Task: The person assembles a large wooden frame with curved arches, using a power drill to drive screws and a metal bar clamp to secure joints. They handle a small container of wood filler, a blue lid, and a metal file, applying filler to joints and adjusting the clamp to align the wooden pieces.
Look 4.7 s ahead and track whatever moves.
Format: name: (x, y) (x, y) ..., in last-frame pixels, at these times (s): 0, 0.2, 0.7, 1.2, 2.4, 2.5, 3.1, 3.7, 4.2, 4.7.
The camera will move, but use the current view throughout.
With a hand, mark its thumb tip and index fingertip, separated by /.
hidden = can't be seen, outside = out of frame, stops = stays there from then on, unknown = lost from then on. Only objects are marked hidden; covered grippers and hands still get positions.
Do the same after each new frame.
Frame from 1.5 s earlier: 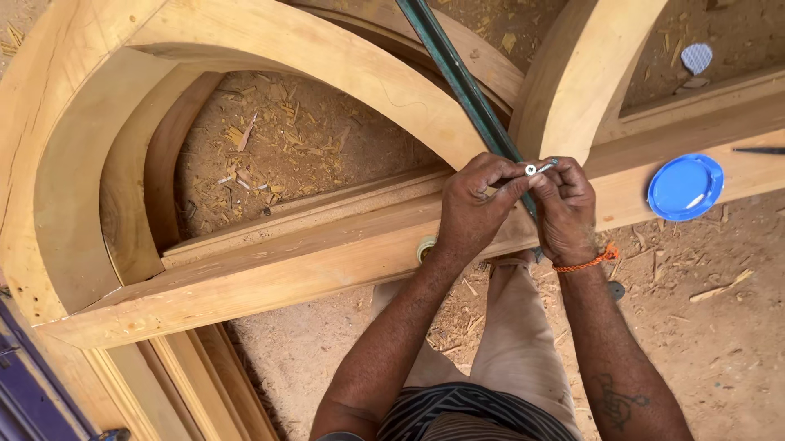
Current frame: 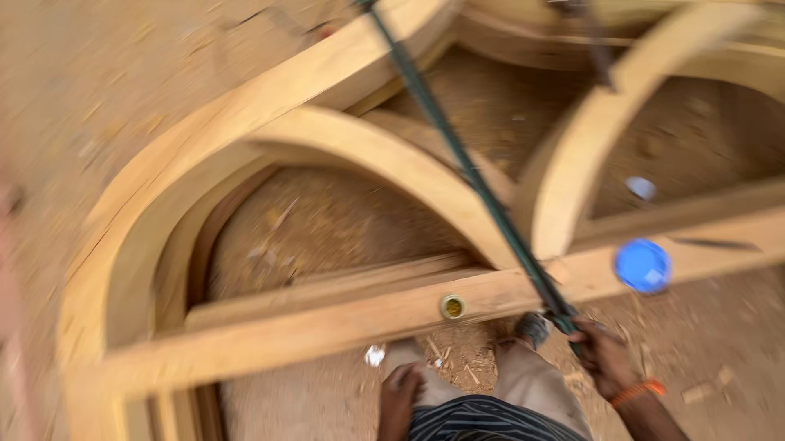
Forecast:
long silver screw: hidden (509, 282) (610, 312) (769, 177) (724, 165) (655, 269) (586, 311) (483, 230) (472, 227) (455, 216)
dark red metal bar clamp: hidden (764, 227) (764, 227) (764, 227) (764, 227) (764, 227) (764, 227) (714, 213) (699, 241) (700, 236)
left hand: (418, 369)/(423, 369) (389, 357)/(392, 360) (495, 330)/(489, 329) (573, 280)/(566, 281) (528, 294)/(523, 291) (561, 295)/(552, 290) (628, 310)/(621, 284) (510, 228)/(501, 220) (503, 228)/(492, 214) (551, 234)/(545, 229)
right hand: (578, 321)/(567, 319) (518, 295)/(510, 301) (645, 284)/(630, 282) outside (778, 142)/(768, 141) (676, 249)/(669, 256) (603, 300)/(606, 303) (689, 316)/(692, 314) (673, 310)/(685, 301) (676, 302)/(680, 281)

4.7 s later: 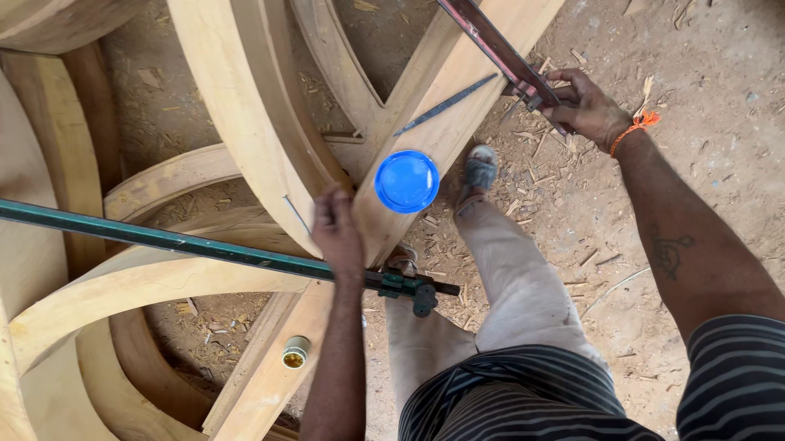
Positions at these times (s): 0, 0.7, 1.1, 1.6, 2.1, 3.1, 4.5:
dark red metal bar clamp: (499, 51) outside outside outside outside outside outside
left hand: (342, 196)/(340, 188) (549, 87)/(537, 89) (558, 29)/(541, 21) outside outside outside/(556, 34) (570, 21)/(558, 36)
right hand: (552, 117)/(551, 78) (592, 103)/(600, 44) (640, 25)/outside outside outside outside outside

